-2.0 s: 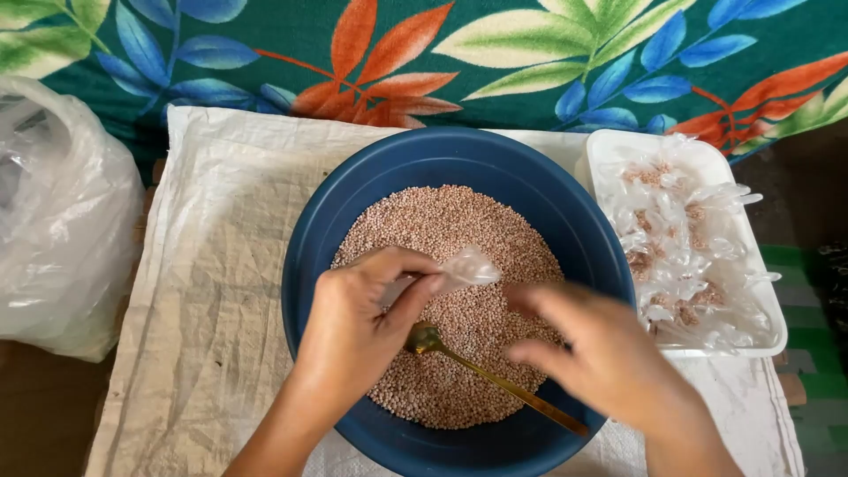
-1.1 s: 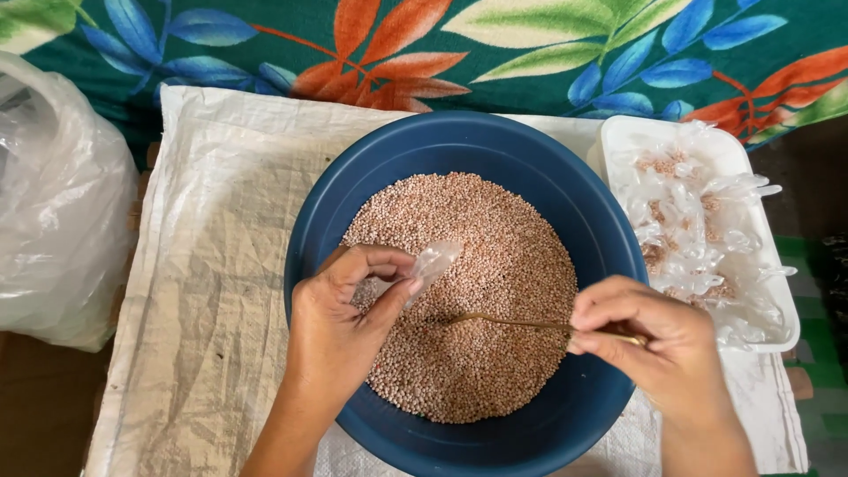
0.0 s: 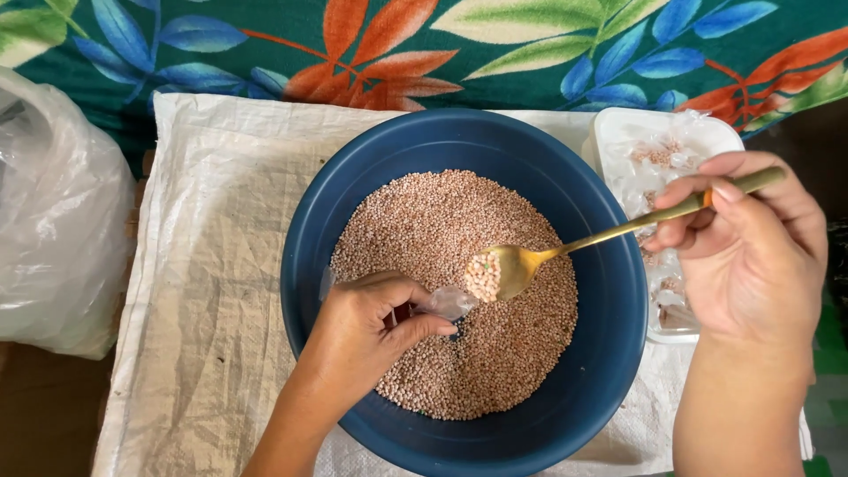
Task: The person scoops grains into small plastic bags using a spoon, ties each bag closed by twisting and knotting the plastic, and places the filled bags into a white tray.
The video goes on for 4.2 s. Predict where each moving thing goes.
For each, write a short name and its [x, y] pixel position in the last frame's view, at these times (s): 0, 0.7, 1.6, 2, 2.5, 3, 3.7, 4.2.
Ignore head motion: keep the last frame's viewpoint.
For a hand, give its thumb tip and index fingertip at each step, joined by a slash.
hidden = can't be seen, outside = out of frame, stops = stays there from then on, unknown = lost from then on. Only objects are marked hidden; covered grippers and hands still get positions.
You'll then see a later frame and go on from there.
long gold spoon: [623, 231] [580, 271] [537, 259] [515, 314] [677, 232] [625, 229] [670, 230] [455, 400]
small clear plastic bag: [444, 303] [446, 293] [452, 291] [452, 311] [453, 305] [450, 296] [451, 296] [444, 286]
left hand: [454, 331]/[440, 321] [440, 310]/[439, 306] [434, 310]/[436, 296] [440, 314]/[434, 294] [441, 311]/[436, 299] [442, 317]/[436, 298] [438, 310]/[432, 298] [431, 305]/[428, 293]
right hand: [720, 193]/[702, 179] [581, 285]/[565, 267] [590, 220]/[556, 235] [551, 259]/[533, 271] [825, 172]/[793, 169] [748, 196]/[718, 196] [806, 182]/[774, 178] [577, 395]/[531, 371]

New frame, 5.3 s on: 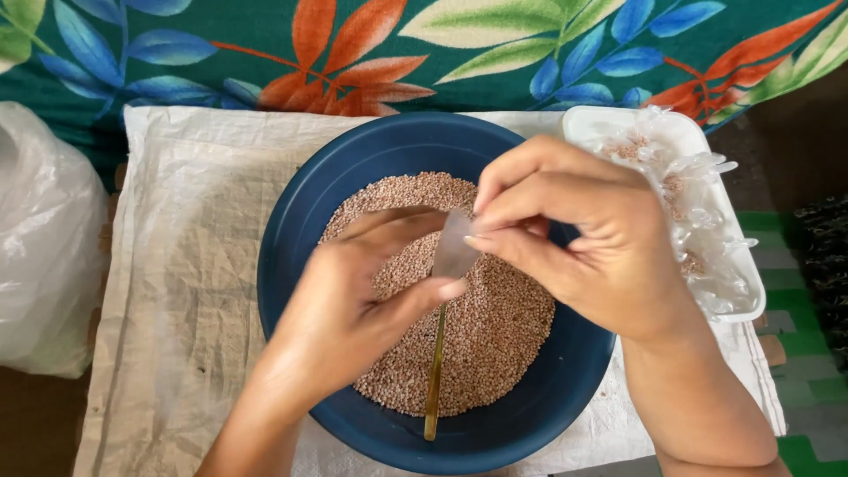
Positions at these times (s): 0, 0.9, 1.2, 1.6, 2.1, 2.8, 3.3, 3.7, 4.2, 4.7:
small clear plastic bag: [454, 248] [578, 253] [376, 196] [405, 231] [456, 342] [458, 349] [479, 399] [470, 401] [461, 273] [451, 259]
left hand: [464, 290]/[455, 223] [471, 362]/[471, 394] [430, 331]/[429, 356] [420, 354]/[433, 368] [417, 344]/[414, 359] [455, 304]/[451, 295] [421, 421]/[490, 404] [472, 388]/[479, 414] [461, 296]/[456, 298] [448, 273]/[446, 277]
right hand: [469, 234]/[476, 233] [758, 107]/[747, 120] [421, 385]/[408, 292] [451, 404]/[427, 363] [506, 337]/[513, 347] [492, 405]/[470, 415] [487, 389]/[493, 399] [473, 328]/[447, 339] [539, 290]/[464, 239] [430, 341]/[445, 296]

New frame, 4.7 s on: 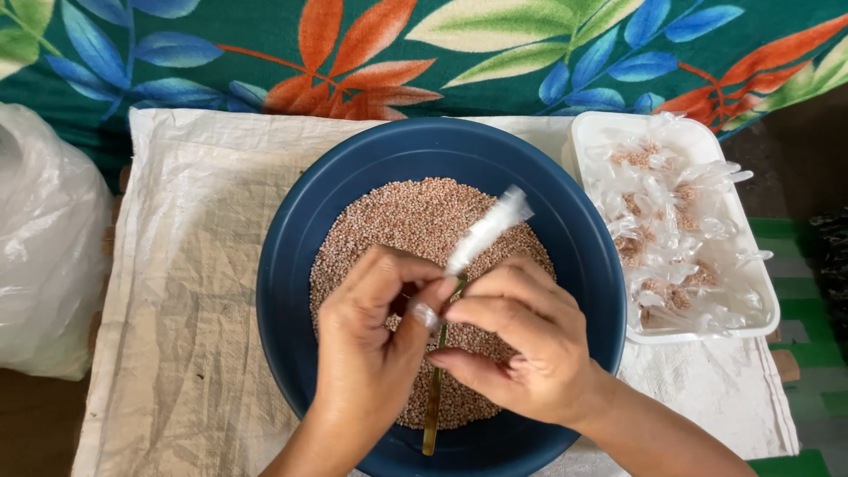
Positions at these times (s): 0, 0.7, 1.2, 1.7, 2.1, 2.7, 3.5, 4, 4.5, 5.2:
small clear plastic bag: [453, 272] [458, 306] [447, 289] [456, 299] [437, 320] [429, 336] [463, 363] [445, 338] [441, 336] [440, 344]
left hand: [450, 286]/[447, 290] [464, 330]/[455, 325] [456, 316]/[452, 300] [465, 313]/[447, 304] [460, 330]/[431, 344] [448, 344]/[425, 350] [435, 335]/[433, 342] [415, 335]/[430, 371] [422, 339]/[427, 373] [413, 340]/[404, 386]
right hand: [430, 356]/[446, 309] [464, 313]/[463, 309] [463, 309]/[457, 295] [474, 288]/[476, 307] [469, 302]/[469, 318] [464, 306]/[473, 324] [471, 340]/[482, 357] [477, 320]/[483, 337] [479, 317]/[482, 329] [481, 322]/[485, 338]

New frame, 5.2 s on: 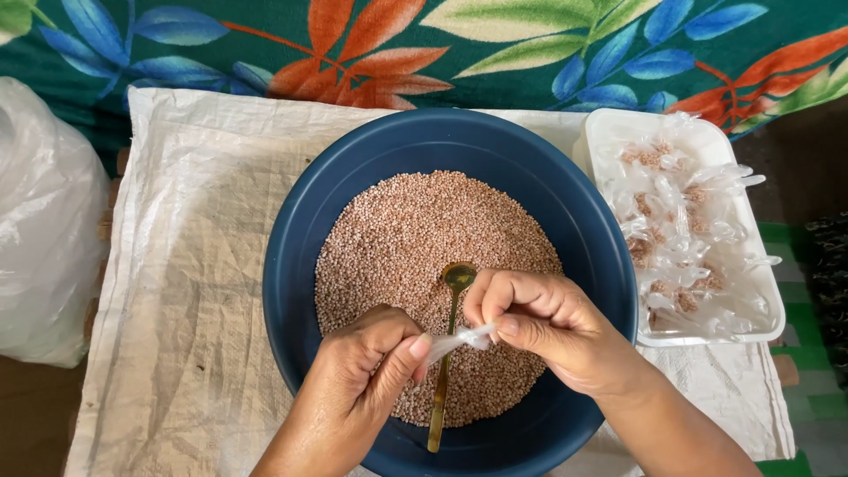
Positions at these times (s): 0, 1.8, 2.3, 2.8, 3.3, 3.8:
long gold spoon: [445, 360] [448, 349] [455, 350] [460, 311] [554, 285] [629, 263]
small clear plastic bag: hidden hidden hidden outside [492, 252] [543, 196]
left hand: [425, 337]/[414, 383] outside unknown
right hand: [497, 320]/[499, 336] [481, 377]/[435, 368] [477, 372]/[447, 367] [470, 326]/[454, 310] [546, 286]/[523, 252] [629, 283]/[592, 257]

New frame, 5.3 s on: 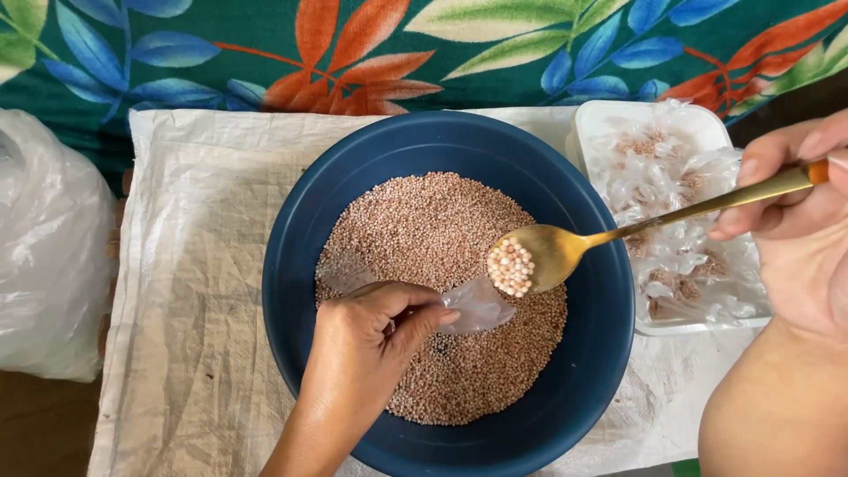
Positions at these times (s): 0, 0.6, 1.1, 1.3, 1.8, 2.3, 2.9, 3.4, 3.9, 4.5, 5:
long gold spoon: [662, 220] [549, 308] [668, 233] [652, 221] [481, 335] [447, 340] stops
small clear plastic bag: [457, 305] [437, 295] [426, 294] [427, 292] [437, 303] [495, 248] [463, 298] [530, 247] [500, 263] [448, 383] [461, 330]
left hand: [450, 314]/[444, 305] [425, 307]/[428, 288] [419, 309]/[418, 291] [417, 308]/[417, 293] [417, 307]/[417, 302] [406, 312]/[401, 284] [459, 353]/[442, 270] [446, 329]/[453, 364] [430, 349]/[428, 377] [478, 356]/[478, 335] [482, 357]/[468, 346]
right hand: [840, 167]/[805, 152] [578, 288]/[564, 279] [759, 206]/[749, 185] [820, 195]/[794, 178] [487, 415]/[459, 377] [579, 226]/[566, 208] [458, 300]/[454, 289] [597, 179]/[608, 192] [420, 377]/[409, 313] [482, 423]/[460, 427] [524, 324]/[522, 274]

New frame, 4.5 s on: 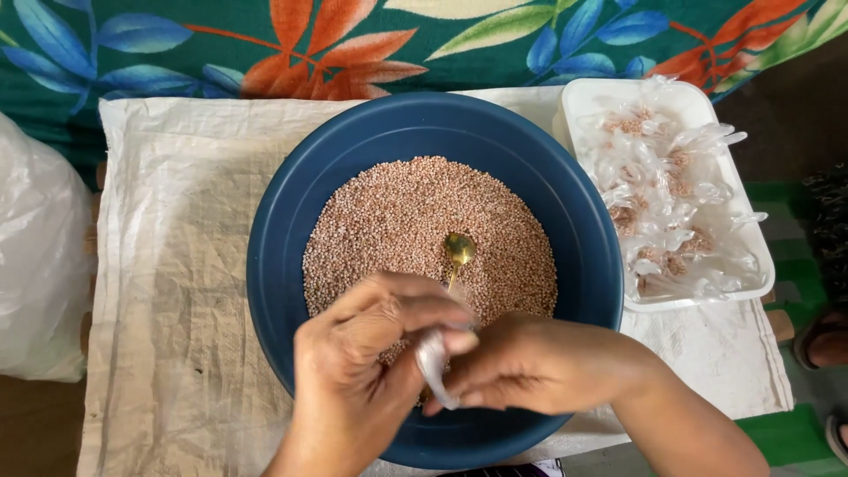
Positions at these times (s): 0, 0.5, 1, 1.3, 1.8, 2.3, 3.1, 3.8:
small clear plastic bag: [433, 364] [446, 311] [432, 283] [474, 312] [447, 281] [449, 307] [439, 299] [459, 339]
left hand: [462, 335]/[462, 315] [467, 338]/[453, 327] [418, 311]/[430, 309] [457, 331]/[450, 316] [430, 300]/[426, 293] [446, 335]/[451, 332] [428, 322]/[424, 311] [457, 339]/[443, 330]
right hand: [468, 403]/[448, 408] [508, 303]/[506, 252] [425, 343]/[424, 338] [477, 311]/[474, 312] [440, 338]/[449, 317] [463, 316]/[465, 312] [477, 334]/[474, 334] [492, 309]/[494, 308]

